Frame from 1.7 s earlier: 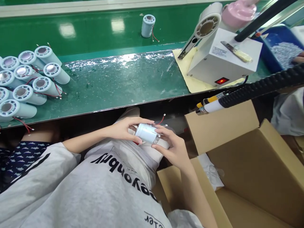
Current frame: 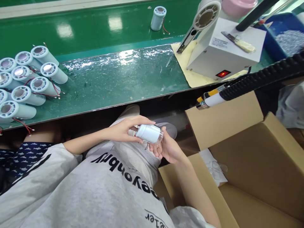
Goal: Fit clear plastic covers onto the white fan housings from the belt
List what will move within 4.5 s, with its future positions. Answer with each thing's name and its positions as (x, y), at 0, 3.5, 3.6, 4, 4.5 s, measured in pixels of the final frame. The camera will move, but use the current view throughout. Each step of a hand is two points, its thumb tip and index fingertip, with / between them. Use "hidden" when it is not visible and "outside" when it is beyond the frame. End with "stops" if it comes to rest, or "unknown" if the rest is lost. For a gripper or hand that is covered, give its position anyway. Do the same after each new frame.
white fan housing with wires: (149, 133) (137, 22) stops
white fan housing with wires: hidden (58, 96) (59, 100) (127, 125) (140, 127)
clear plastic cover: (156, 135) (136, 26) stops
clear plastic cover: hidden hidden hidden (145, 117) (148, 129)
left hand: (144, 144)/(156, 125) (52, 90)/(57, 86) (50, 92)/(63, 89) (135, 123)/(138, 123) (140, 139)/(147, 122)

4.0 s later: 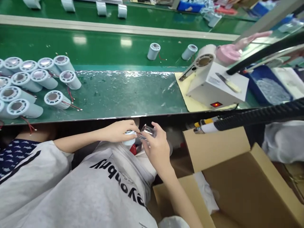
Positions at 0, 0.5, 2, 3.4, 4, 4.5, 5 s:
white fan housing with wires: (129, 137) (141, 141) (146, 146) (162, 138) (142, 131) (149, 137) (146, 139)
clear plastic cover: (147, 132) (149, 144) (154, 150) outside hidden hidden hidden
clear plastic cover: hidden hidden hidden hidden (191, 202) (224, 183) (159, 143)
left hand: (138, 137)/(140, 137) (140, 153)/(148, 137) (140, 157)/(155, 140) (168, 134)/(168, 139) (141, 124)/(150, 131) (156, 130)/(154, 133) (150, 145)/(153, 140)
right hand: (145, 138)/(140, 133) (152, 140)/(152, 149) (155, 151)/(153, 142) outside (190, 196)/(192, 197) (230, 183)/(219, 177) (152, 147)/(152, 147)

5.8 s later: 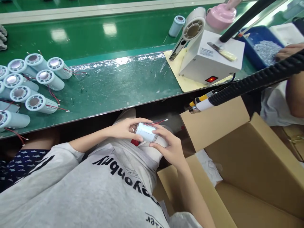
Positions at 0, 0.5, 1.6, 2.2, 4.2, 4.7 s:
white fan housing with wires: (146, 132) (146, 136) (148, 140) (149, 137) (131, 35) (131, 35)
white fan housing with wires: (50, 80) (50, 80) (50, 80) (50, 80) (50, 80) (63, 96)
clear plastic cover: (154, 136) (155, 138) (155, 142) (153, 139) (130, 38) (130, 38)
left hand: (144, 142)/(153, 124) (142, 147)/(156, 128) (141, 151)/(156, 133) (145, 147)/(154, 126) (61, 86)/(50, 82) (72, 105)/(76, 97)
right hand: (148, 143)/(150, 133) (152, 143)/(153, 131) (156, 127)/(146, 141) (149, 149)/(151, 139) unknown

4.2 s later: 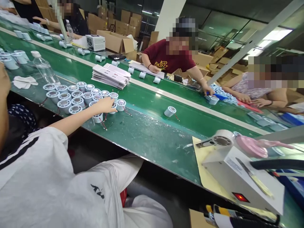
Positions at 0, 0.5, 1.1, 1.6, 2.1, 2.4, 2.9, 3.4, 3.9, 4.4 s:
white fan housing with wires: (113, 108) (115, 118) (145, 200) (145, 187) (145, 189) (149, 195) (153, 198) (150, 204) (150, 208) (150, 209)
clear plastic cover: hidden hidden (164, 223) (157, 202) (154, 200) (154, 209) (159, 211) (155, 218) (155, 221) (154, 221)
left hand: (116, 110)/(113, 104) (112, 124)/(118, 121) (157, 198)/(149, 203) (151, 189)/(150, 189) (149, 193)/(151, 192) (139, 207)/(155, 194) (143, 206)/(159, 194) (137, 214)/(160, 201) (136, 216)/(162, 208) (136, 215)/(161, 209)

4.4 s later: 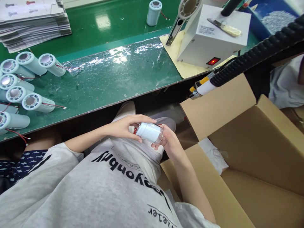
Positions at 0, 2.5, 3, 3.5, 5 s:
white fan housing with wires: (149, 132) (132, 16) stops
white fan housing with wires: (52, 65) (52, 65) (51, 73) (115, 98) (150, 126)
clear plastic cover: (157, 135) (132, 20) stops
clear plastic cover: hidden hidden hidden (175, 130) (160, 129)
left hand: (143, 143)/(158, 124) (126, 36)/(119, 18) (67, 77)/(62, 68) (113, 80)/(123, 93) (146, 138)/(159, 117)

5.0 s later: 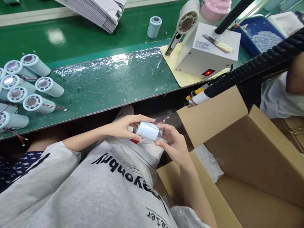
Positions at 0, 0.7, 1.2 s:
right hand: (153, 141)/(155, 127) (161, 131)/(155, 129) (162, 123)/(151, 135)

